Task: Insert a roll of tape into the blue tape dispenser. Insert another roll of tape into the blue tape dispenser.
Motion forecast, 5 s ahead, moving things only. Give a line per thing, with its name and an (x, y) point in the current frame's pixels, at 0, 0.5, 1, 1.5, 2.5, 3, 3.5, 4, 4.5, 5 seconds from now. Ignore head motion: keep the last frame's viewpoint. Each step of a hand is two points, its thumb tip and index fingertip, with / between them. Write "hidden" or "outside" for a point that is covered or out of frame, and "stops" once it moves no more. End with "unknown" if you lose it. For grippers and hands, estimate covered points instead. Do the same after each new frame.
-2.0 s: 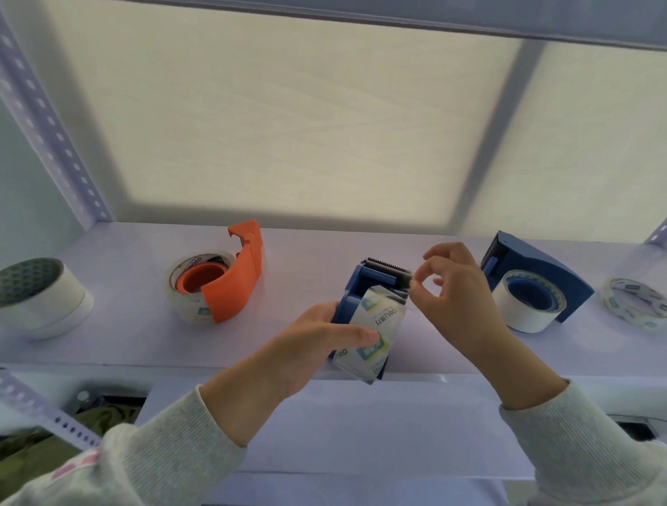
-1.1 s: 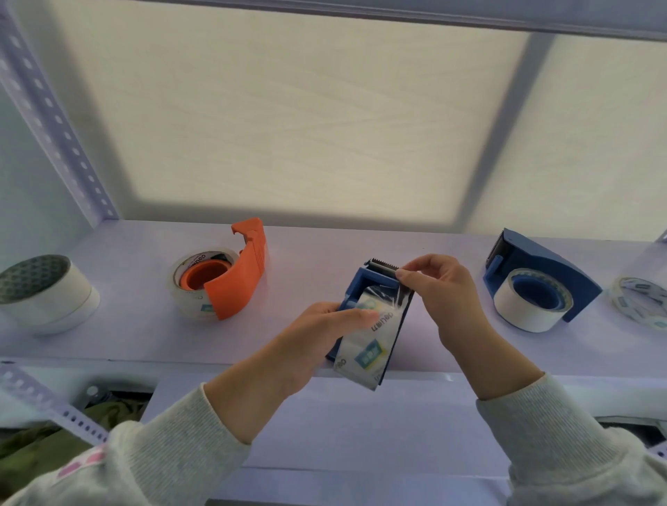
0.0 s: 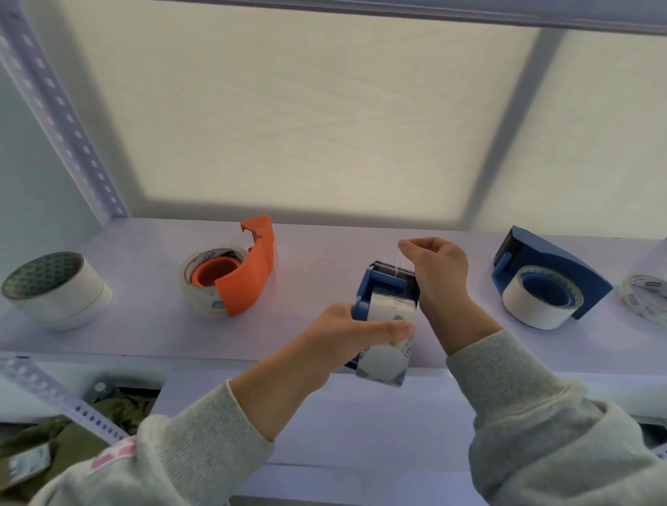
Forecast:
blue tape dispenser: (385, 297) (390, 302) (392, 302) (394, 309) (392, 273) (378, 257) (391, 260) (388, 268) (401, 273) (401, 273)
wide clear tape roll: (388, 338) (375, 331) (376, 329) (373, 326) (357, 270) (349, 267) (367, 280) (377, 290) (388, 291) (388, 291)
left hand: (409, 327)/(405, 325) (398, 325)/(403, 326) (397, 324)/(402, 323) (395, 318)/(398, 325) (336, 233)/(343, 252) (322, 230)/(338, 249) (334, 259)/(343, 268) (343, 277)/(351, 292) (364, 252)/(351, 231) (545, 224)/(525, 167)
right hand: (399, 239)/(404, 244) (401, 257)/(404, 251) (407, 270)/(407, 257) (410, 258)/(421, 251) (407, 269)/(404, 257) (395, 256)/(375, 251) (388, 271)/(391, 253) (401, 268)/(389, 265) (426, 246)/(441, 233) (579, 241)/(568, 215)

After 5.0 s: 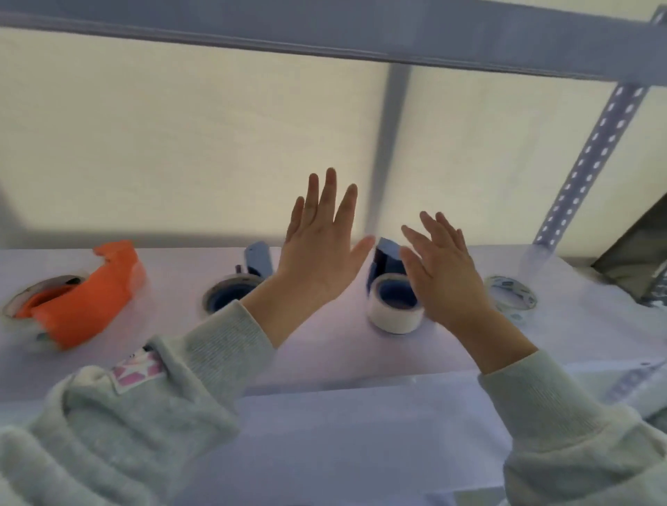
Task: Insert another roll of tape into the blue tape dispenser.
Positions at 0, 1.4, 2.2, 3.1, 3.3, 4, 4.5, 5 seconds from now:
white tape roll: (395, 305) (395, 305) (395, 305) (254, 244) (84, 240) outside outside outside
narrow clear tape roll: (510, 296) (341, 259) (316, 308) stops
left hand: (369, 231)/(349, 180) (346, 263)/(306, 243) (388, 280)/(364, 262) (240, 264)/(214, 218) (34, 275)/outside outside outside outside
right hand: (406, 246)/(405, 223) (369, 303)/(366, 249) (418, 327)/(430, 295) (273, 314)/(280, 250) (86, 330)/(107, 245) outside outside outside

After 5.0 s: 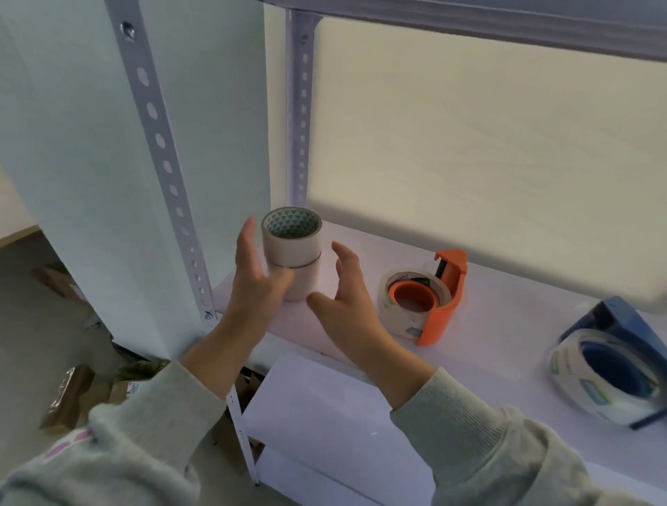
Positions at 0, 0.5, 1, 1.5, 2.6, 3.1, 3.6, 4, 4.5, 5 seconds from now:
left hand: (290, 268)/(254, 215) (525, 311)/(503, 224) outside outside outside outside outside outside outside outside
right hand: (313, 297)/(328, 245) (552, 331)/(568, 271) outside outside outside outside outside outside outside outside

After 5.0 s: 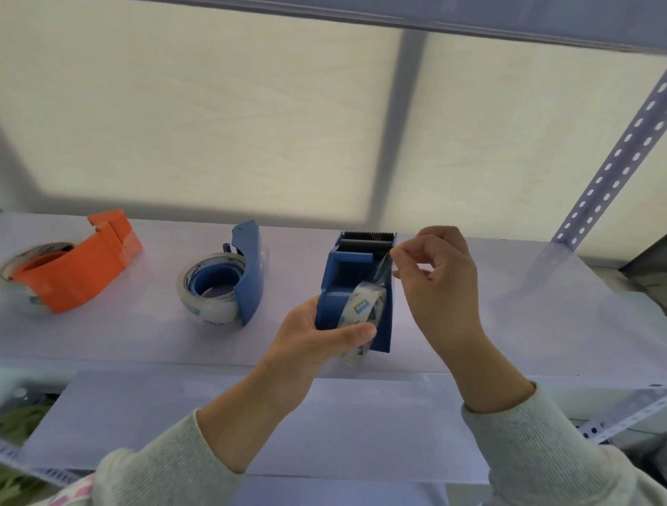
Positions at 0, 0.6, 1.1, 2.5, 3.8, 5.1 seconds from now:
dark blue tape dispenser: (356, 287) (343, 296) (346, 297) (371, 322) (368, 280) (393, 266)
narrow clear tape roll: (361, 318) (355, 325) (358, 323) (350, 336) (337, 300) (382, 302)
left hand: (379, 329)/(361, 298) (356, 324)/(349, 302) (370, 328)/(348, 304) (367, 364)/(372, 346) (325, 269)/(331, 288) (355, 265)/(351, 294)
right hand: (397, 248)/(394, 256) (388, 263)/(390, 269) (378, 271)/(379, 271) (401, 230)/(402, 233) (395, 286)/(385, 278) (395, 284)/(394, 269)

